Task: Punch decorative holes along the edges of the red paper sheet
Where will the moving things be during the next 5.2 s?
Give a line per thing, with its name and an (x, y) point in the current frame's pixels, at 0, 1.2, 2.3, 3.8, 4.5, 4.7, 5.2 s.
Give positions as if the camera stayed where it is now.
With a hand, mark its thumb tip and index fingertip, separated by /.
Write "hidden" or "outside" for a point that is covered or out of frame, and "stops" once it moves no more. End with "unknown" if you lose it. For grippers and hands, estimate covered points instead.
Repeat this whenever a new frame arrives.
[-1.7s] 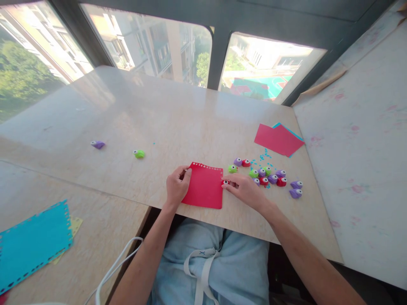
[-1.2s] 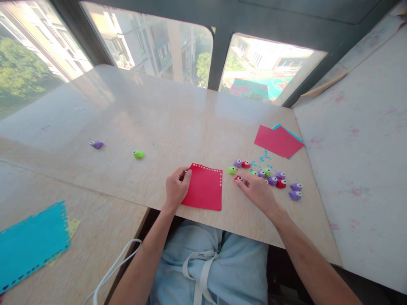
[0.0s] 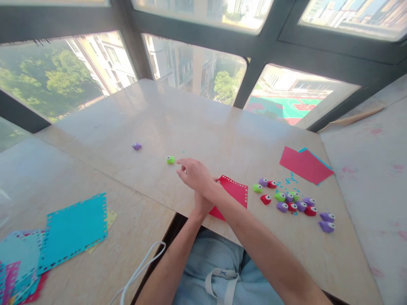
green craft punch: (171, 160) (197, 172) (255, 202) stops
right hand: (179, 170)/(176, 165) (197, 174)/(196, 169) (255, 205)/(253, 199) stops

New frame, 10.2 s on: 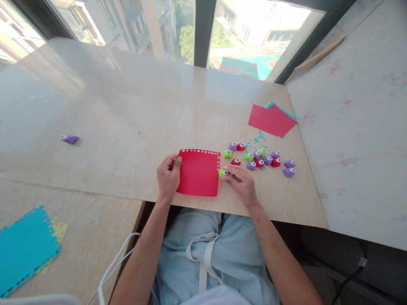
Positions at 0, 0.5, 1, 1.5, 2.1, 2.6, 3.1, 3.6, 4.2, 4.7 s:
left hand: (180, 158)/(182, 158) (180, 158)/(182, 157) (182, 158)/(184, 157) (187, 164)/(184, 155) (189, 168)/(189, 169) (193, 166)/(191, 167) (191, 167)/(190, 170) (190, 168)/(191, 170) stops

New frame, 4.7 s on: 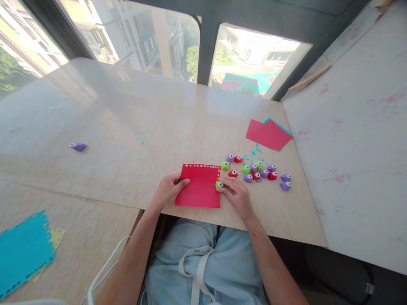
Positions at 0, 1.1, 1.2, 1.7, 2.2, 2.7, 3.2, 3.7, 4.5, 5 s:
right hand: (219, 188)/(218, 181) (218, 185)/(218, 177) (218, 185)/(218, 177) (220, 186)/(217, 178) (221, 188)/(219, 178) (222, 185)/(218, 176) (221, 185)/(218, 176) (221, 185)/(219, 177) (221, 183)/(223, 178) (220, 178)/(229, 187)

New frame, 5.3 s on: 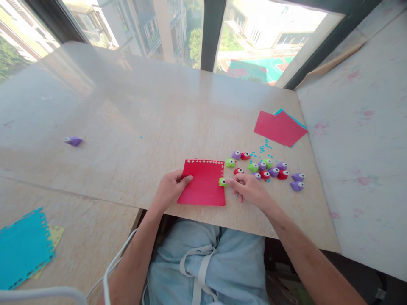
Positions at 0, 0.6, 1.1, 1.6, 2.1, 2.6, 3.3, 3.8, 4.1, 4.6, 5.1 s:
green craft punch: (223, 182) (222, 182) (223, 182) (222, 181) (222, 182) (229, 184) (239, 177) stops
left hand: (193, 176)/(193, 180) (194, 177)/(194, 180) (194, 177)/(194, 179) (193, 177)/(193, 181) (193, 177)/(194, 179) (190, 177)/(193, 179) (191, 178)/(192, 179) (193, 177)/(191, 178) (186, 171)/(184, 169) (184, 174)/(185, 174) (115, 148)/(117, 141)
right hand: (225, 180)/(234, 189) (222, 180)/(233, 190) (222, 181)/(231, 191) (222, 180)/(233, 190) (222, 180)/(232, 189) (228, 188)/(227, 182) (241, 181)/(241, 173) (250, 177)/(247, 175) (255, 177)/(250, 178) (262, 179)/(256, 181) (258, 186)/(252, 186)

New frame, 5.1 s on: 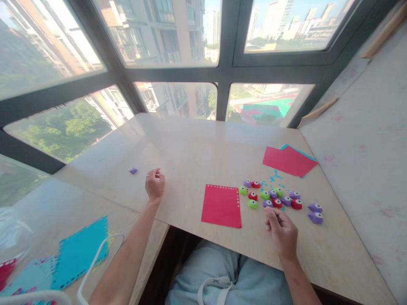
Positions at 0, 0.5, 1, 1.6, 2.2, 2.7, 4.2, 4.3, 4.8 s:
purple craft punch: (134, 171) (130, 170) (168, 155) (244, 216) (251, 213) (247, 211) stops
left hand: (159, 175)/(160, 170) (133, 171)/(128, 169) (173, 157)/(169, 155) (245, 221)/(247, 212) (235, 225)/(240, 210) (231, 220)/(236, 214) (230, 222)/(238, 218) stops
right hand: (267, 210)/(264, 211) (263, 211)/(263, 212) (264, 210)/(263, 211) (247, 216)/(241, 208) (254, 208)/(248, 209) (248, 204)/(244, 208) (246, 203)/(243, 208) stops

